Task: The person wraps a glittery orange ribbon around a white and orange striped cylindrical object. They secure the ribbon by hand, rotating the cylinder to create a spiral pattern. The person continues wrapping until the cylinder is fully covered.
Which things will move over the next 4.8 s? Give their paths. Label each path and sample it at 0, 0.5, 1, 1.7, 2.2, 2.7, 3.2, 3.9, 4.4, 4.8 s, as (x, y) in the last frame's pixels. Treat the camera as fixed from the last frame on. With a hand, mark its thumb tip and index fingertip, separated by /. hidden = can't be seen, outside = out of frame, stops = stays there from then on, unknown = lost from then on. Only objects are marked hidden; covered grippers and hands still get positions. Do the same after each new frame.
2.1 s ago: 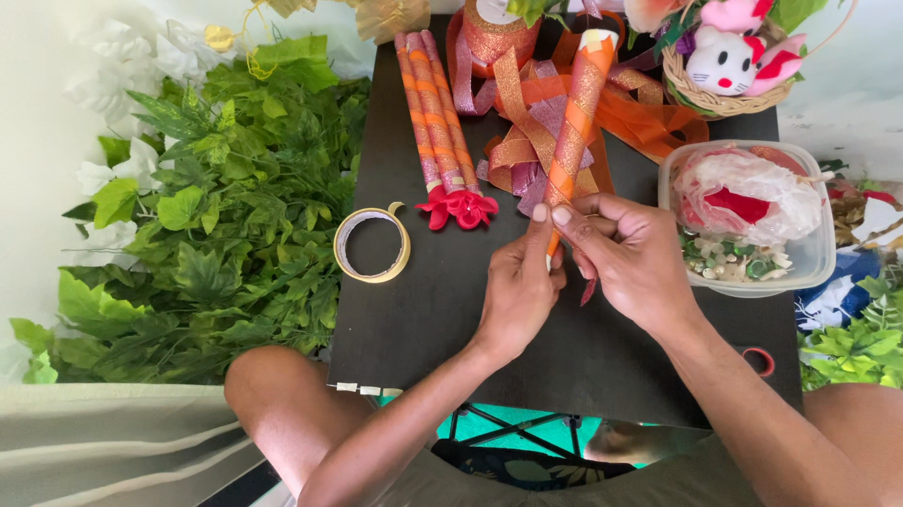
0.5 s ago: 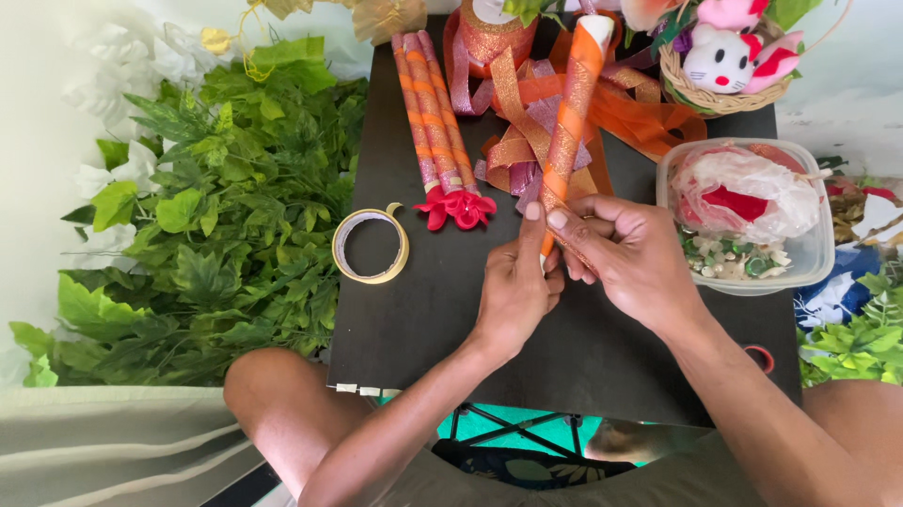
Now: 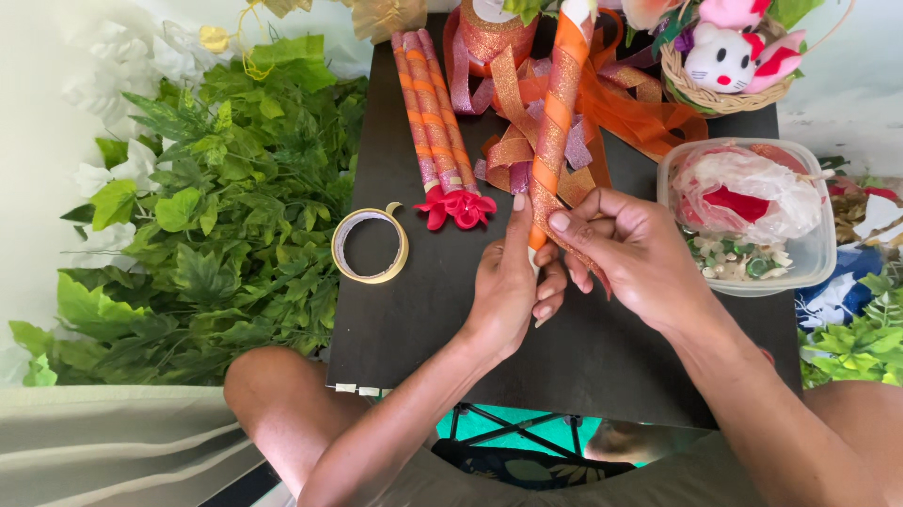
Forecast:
orange ribbon-wrapped tube: (556, 124) (568, 136) (530, 164) (512, 167) (500, 160) (498, 162) (499, 161) (476, 173) (474, 175) (471, 181)
left hand: (520, 189)/(541, 261) (522, 192)/(541, 266) (550, 225)/(528, 226) (529, 220)/(524, 232) (527, 212)/(532, 221) (521, 210)/(535, 217) (523, 206)/(542, 213) (544, 217)/(541, 215) (539, 220)/(542, 212) (529, 225)/(539, 218)
right hand: (556, 221)/(560, 239) (559, 226)/(550, 242) (538, 246)/(542, 271) (539, 252)/(550, 259) (549, 243)/(554, 249) (548, 239)/(554, 251) (538, 242)/(532, 251) (546, 242)/(565, 247) (551, 232)/(564, 242) (554, 237)/(553, 225)

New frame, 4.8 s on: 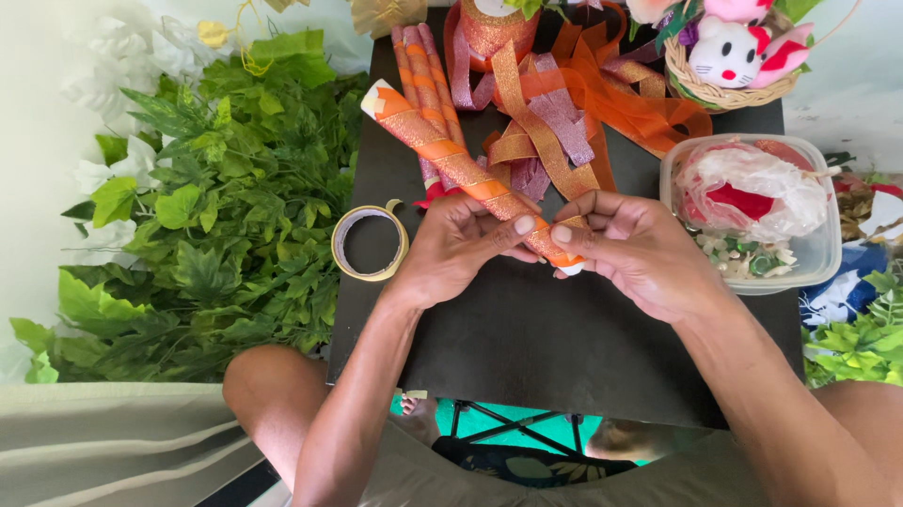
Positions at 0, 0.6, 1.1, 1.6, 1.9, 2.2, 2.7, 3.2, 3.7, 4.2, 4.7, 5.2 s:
orange ribbon-wrapped tube: (473, 177) (462, 191) (447, 188) (448, 195) (448, 197) (444, 200) (444, 209) (440, 219) (443, 215) (452, 203) (439, 246) (442, 260)
left hand: (531, 222)/(541, 215) (549, 236)/(544, 221) (538, 231)/(533, 215) (543, 240)/(539, 217) (538, 247)/(536, 220) (535, 253)/(535, 220) (528, 260)/(528, 219) (522, 277)/(527, 233) (523, 269)/(529, 216) (533, 275)/(539, 181) (512, 276)/(525, 255) (514, 289)/(518, 275)
right hand: (557, 235)/(556, 222) (546, 243)/(562, 203) (560, 243)/(563, 215) (563, 234)/(571, 235) (567, 238)/(573, 242) (563, 238)/(569, 242) (556, 242)/(548, 234) (554, 256)/(542, 255) (556, 257)/(548, 250) (548, 253)/(557, 237) (532, 275)/(531, 253) (532, 278)/(527, 267)

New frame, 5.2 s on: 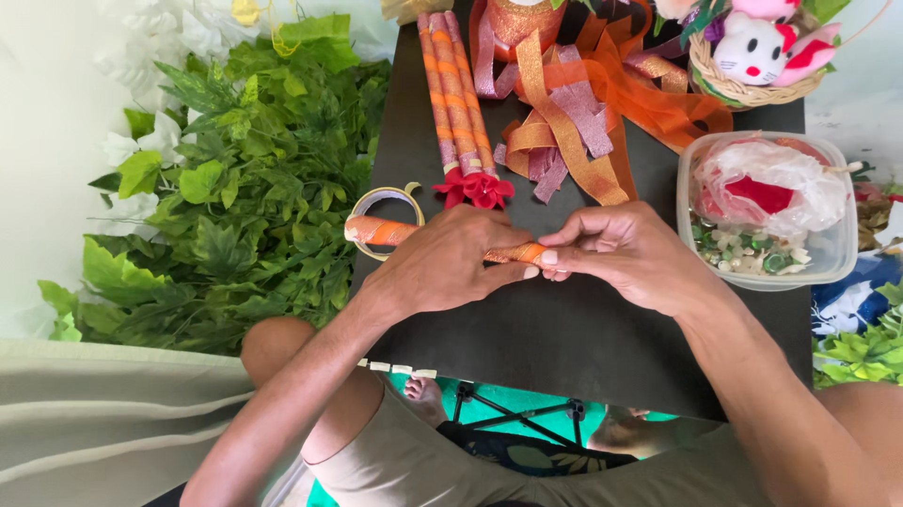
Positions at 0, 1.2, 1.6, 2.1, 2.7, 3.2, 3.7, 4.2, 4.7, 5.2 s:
orange ribbon-wrapped tube: (459, 244) (453, 251) (439, 255) (403, 254) (404, 262) (406, 266) (424, 269) (437, 272) (443, 276) (446, 275)
small piece of masking tape: hidden hidden hidden (422, 380) (422, 380) (428, 386) (525, 289) (527, 286) (535, 290) (543, 277)
left hand: (529, 274)/(533, 261) (536, 277)/(524, 275) (516, 278)/(507, 276) (485, 255)/(424, 258) (492, 262)/(425, 264) (487, 270)/(429, 278) (505, 278)/(472, 294) (514, 288)/(485, 304) (523, 295)/(491, 314) (522, 292)/(483, 308)
right hand: (546, 265)/(542, 255) (537, 266)/(533, 258) (538, 256)/(530, 241) (436, 406)/(432, 401) (433, 378)/(435, 389) (431, 385)/(428, 398) (536, 298)/(539, 293) (535, 292)/(543, 287) (541, 295)/(547, 288) (535, 289)/(554, 248)

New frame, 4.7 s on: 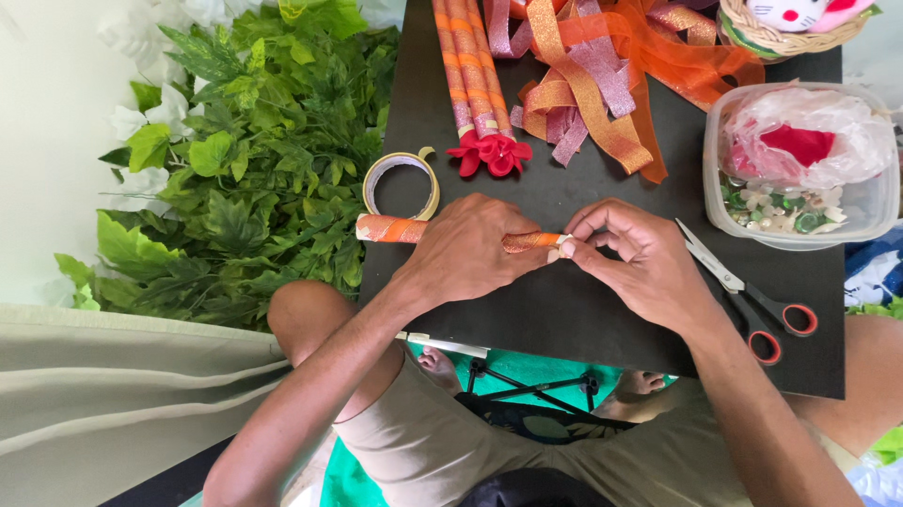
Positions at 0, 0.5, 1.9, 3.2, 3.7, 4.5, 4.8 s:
orange ribbon-wrapped tube: (464, 235) (468, 235) (481, 239) (487, 240) (485, 234) (489, 237) (493, 238)
small piece of masking tape: (560, 249) (568, 236) (581, 237) (584, 233) (587, 232) stops
left hand: (549, 252)/(516, 272) (548, 249)/(508, 266) (568, 244)/(532, 267) (569, 244)/(545, 260) (563, 249)/(556, 238) (568, 251)/(560, 234) (571, 251)/(563, 242)
right hand: (566, 255)/(572, 248) (559, 250)/(579, 206) (578, 255)/(571, 233) (579, 253)/(575, 228) (585, 233)/(567, 232) (590, 233)/(571, 232) (584, 252)/(576, 231)

